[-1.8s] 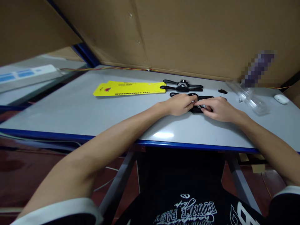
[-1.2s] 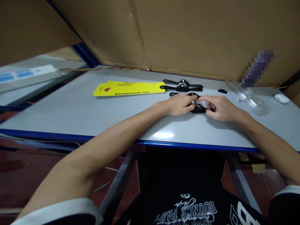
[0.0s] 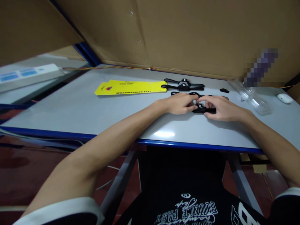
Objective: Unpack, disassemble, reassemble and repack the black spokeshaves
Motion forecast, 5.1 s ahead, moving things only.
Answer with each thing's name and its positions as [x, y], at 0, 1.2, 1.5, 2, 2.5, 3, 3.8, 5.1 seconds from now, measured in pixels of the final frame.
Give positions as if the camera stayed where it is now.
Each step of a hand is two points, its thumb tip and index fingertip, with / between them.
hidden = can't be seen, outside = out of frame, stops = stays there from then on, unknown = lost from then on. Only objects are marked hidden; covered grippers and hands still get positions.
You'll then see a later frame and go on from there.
right hand: [206, 114]/[197, 104] [203, 109]/[196, 100] stops

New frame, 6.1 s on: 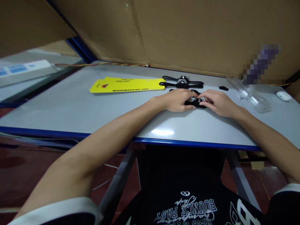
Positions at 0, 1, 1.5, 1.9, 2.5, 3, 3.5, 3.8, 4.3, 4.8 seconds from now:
black spokeshave: [197, 104] [197, 103] [180, 77] stops
black spokeshave: [194, 91] [194, 91] [194, 91] [194, 91] [195, 94] [196, 95] [196, 99] [196, 100] [197, 102] [197, 103]
left hand: [194, 107]/[196, 100] [194, 107]/[198, 99] [179, 82]/[178, 74] [174, 79]/[175, 80] [189, 92]/[192, 92] [190, 100]/[194, 100] [196, 101]/[200, 98] [194, 102]/[196, 98] [194, 107]/[197, 100] [194, 107]/[198, 101]
right hand: [200, 103]/[197, 100] [198, 102]/[199, 99] [216, 84]/[219, 87] [211, 93]/[211, 94] [219, 86]/[220, 89] [223, 91]/[223, 84] [223, 93]/[219, 88] [224, 92]/[219, 87] [229, 92]/[223, 93] [225, 87]/[223, 81]

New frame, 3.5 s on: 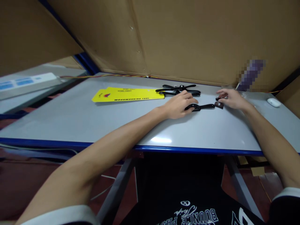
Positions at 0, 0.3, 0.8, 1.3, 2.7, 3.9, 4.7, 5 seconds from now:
flat steel spokeshave blade: [219, 105] [219, 105] [219, 105] [219, 105] [213, 106] [195, 107] stops
small black cap iron: [219, 98] [221, 98] [221, 98] [221, 98] hidden hidden [205, 108] [203, 111]
left hand: [193, 108]/[197, 105] [192, 109]/[193, 105] [192, 114]/[195, 107] [192, 114]/[195, 108] [192, 114]/[195, 111] [193, 109]/[188, 110] [191, 111]/[193, 104] [191, 113]/[193, 106]
right hand: [219, 101]/[215, 95] [220, 99]/[215, 94] [224, 100]/[219, 101] [220, 95]/[218, 89] [210, 110]/[217, 102] [195, 108]/[198, 105] [200, 107]/[200, 103] [198, 109]/[198, 107]

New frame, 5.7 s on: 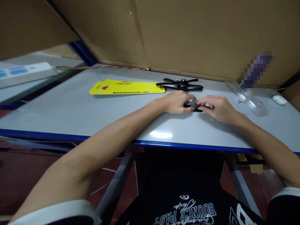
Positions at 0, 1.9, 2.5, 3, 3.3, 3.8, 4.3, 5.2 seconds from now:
small silver thumb screw: [240, 101] hidden [196, 103] stops
right hand: [200, 106]/[197, 108] [233, 99]/[232, 100] [200, 105]/[197, 107] [198, 105]/[197, 108] [198, 106]/[197, 108] [200, 104]/[196, 107] [199, 106]/[198, 107] [198, 108]/[194, 106]

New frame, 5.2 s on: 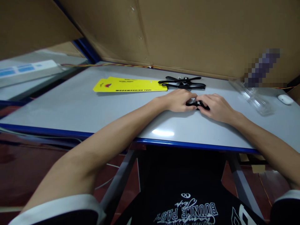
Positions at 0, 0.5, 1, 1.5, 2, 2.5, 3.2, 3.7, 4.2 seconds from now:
right hand: [200, 106]/[196, 104] [202, 105]/[196, 103] [201, 104]/[202, 107] [203, 106]/[196, 104] [203, 108]/[199, 109] [205, 106]/[198, 103] [206, 105]/[196, 101] [203, 106]/[197, 102] [205, 109]/[199, 98]

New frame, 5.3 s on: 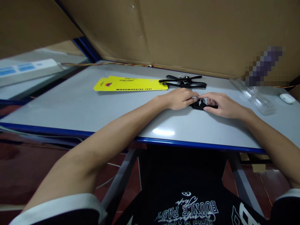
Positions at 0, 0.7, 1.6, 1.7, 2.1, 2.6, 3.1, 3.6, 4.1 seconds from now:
left hand: [196, 100]/[196, 102] [196, 100]/[195, 102] [200, 106]/[188, 104] [199, 106]/[188, 105] [197, 105]/[188, 105] [196, 105]/[189, 105] stops
right hand: [205, 108]/[197, 99] [207, 110]/[197, 101] [205, 110]/[196, 101] [205, 110]/[196, 102] [205, 110]/[198, 102] [205, 110]/[199, 103] [205, 110]/[200, 104] stops

